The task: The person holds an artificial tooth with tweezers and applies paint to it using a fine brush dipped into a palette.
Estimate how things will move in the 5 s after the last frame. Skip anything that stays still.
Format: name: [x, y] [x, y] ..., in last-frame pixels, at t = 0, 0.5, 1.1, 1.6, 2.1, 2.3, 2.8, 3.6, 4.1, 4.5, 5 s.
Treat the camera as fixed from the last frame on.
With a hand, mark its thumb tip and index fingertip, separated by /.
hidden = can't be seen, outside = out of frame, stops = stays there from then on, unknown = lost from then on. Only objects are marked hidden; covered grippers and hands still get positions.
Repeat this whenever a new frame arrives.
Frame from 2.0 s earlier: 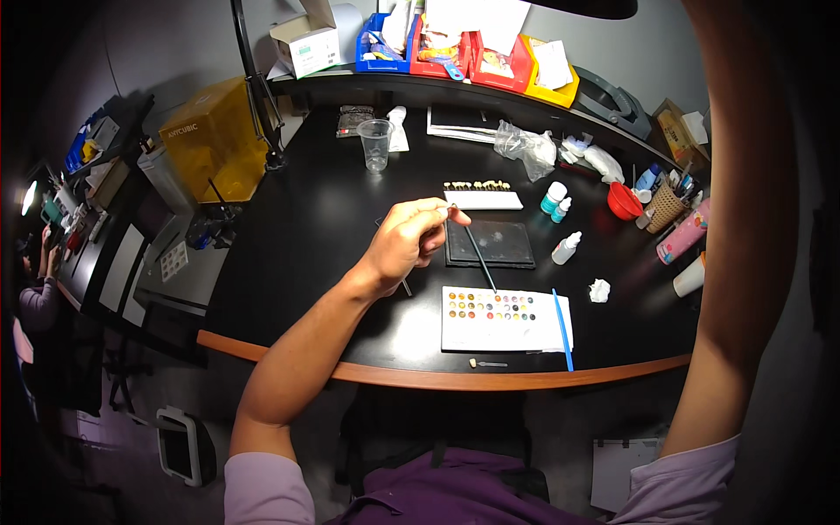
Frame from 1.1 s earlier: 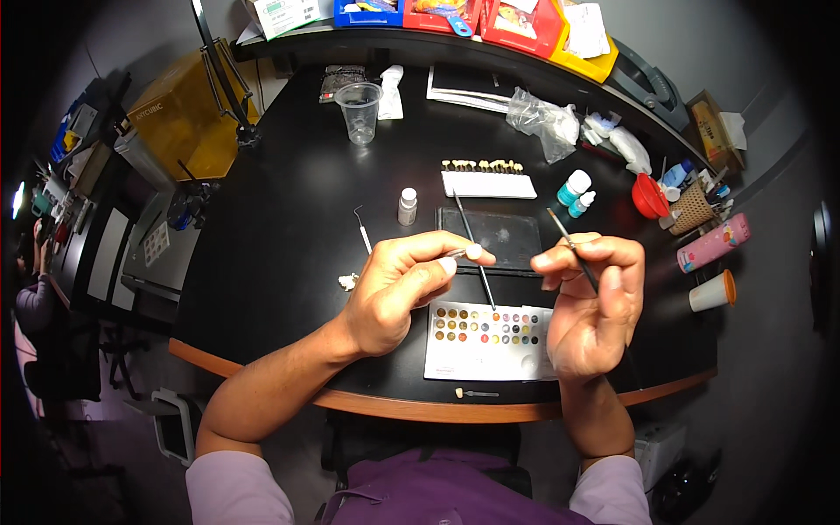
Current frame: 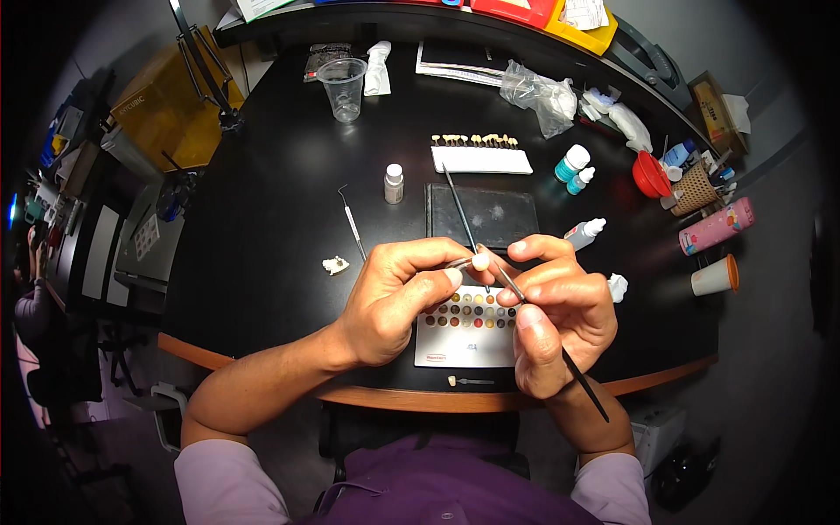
right hand: [520, 306]/[536, 292] [503, 303]/[524, 302] [494, 303]/[520, 306] [495, 303]/[519, 308] [501, 304]/[526, 310] [502, 305]/[526, 311] [504, 301]/[524, 306] [506, 305]/[530, 309] [503, 302]/[526, 306] [500, 294]/[524, 302] [501, 294]/[524, 302]

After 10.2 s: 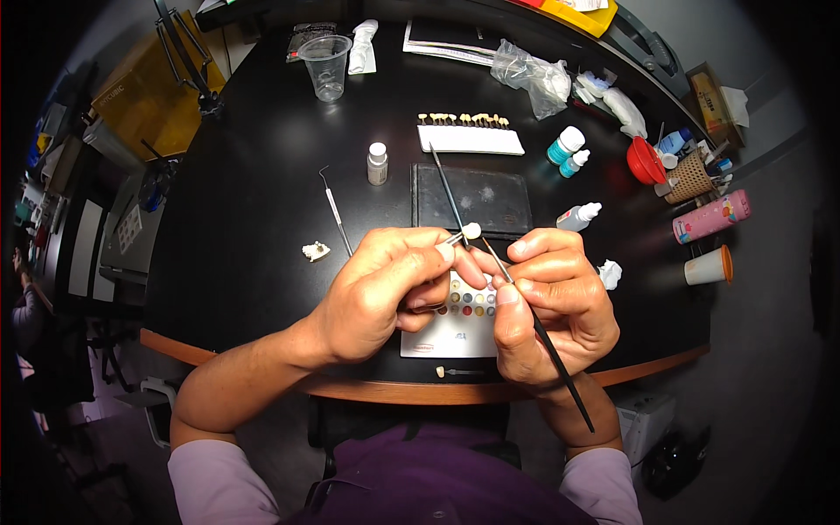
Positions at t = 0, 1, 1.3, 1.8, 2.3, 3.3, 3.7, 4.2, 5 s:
small white artificial tooth: [471, 231] [472, 238] [462, 254] [456, 249] [457, 246] [466, 244] stops
metal tweezers: [454, 239] [453, 244] [444, 257] [439, 255] [441, 253] [449, 251] stops
fine black-handled paintbrush: [541, 332] [537, 329] [530, 343] [523, 346] [521, 342] [528, 341] [533, 338] [531, 338] [541, 350]
left hand: [446, 242]/[480, 281] [439, 247]/[471, 288] [431, 260]/[457, 301] [424, 257]/[457, 306] [420, 256]/[462, 300] [437, 256]/[468, 300] [440, 259]/[470, 299] [442, 260]/[464, 307] [444, 266]/[467, 303]
right hand: [497, 285]/[522, 292] [498, 277]/[518, 287] [490, 299]/[518, 303] [477, 305]/[507, 305] [472, 307]/[501, 302] [486, 295]/[510, 297] [489, 293]/[516, 295] [488, 292]/[513, 296] [498, 299]/[524, 305]

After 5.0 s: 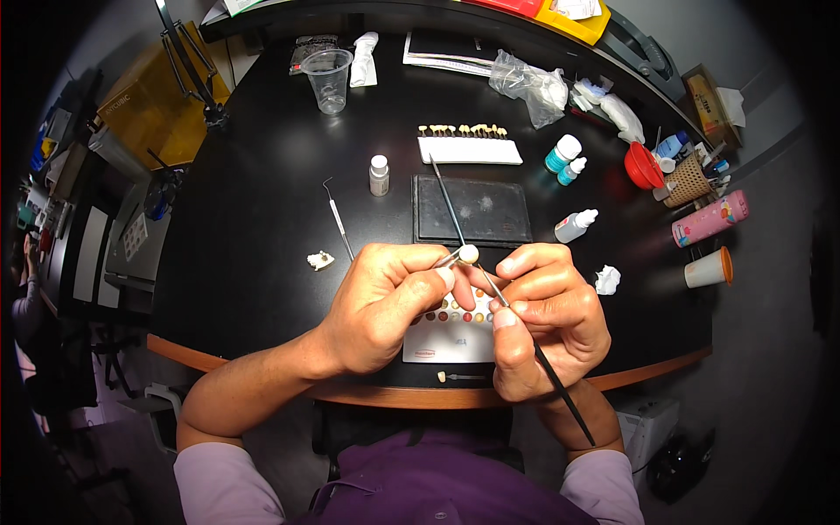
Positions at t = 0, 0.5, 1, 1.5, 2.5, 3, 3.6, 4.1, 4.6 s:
fine black-handled paintbrush: [537, 352] [540, 350] [542, 351] [544, 350] [542, 355] [538, 350] [528, 338] stops
left hand: [443, 273]/[466, 308] [442, 281]/[463, 311] [445, 281]/[464, 295] [446, 287]/[463, 276] [445, 287]/[465, 276] [439, 265]/[459, 298] [425, 260]/[452, 312] stops
right hand: [495, 304]/[519, 309] [495, 304]/[519, 308] [498, 307]/[523, 310] [502, 304]/[523, 307] [497, 307]/[519, 315] [499, 308]/[521, 312] [482, 291]/[507, 296] stops

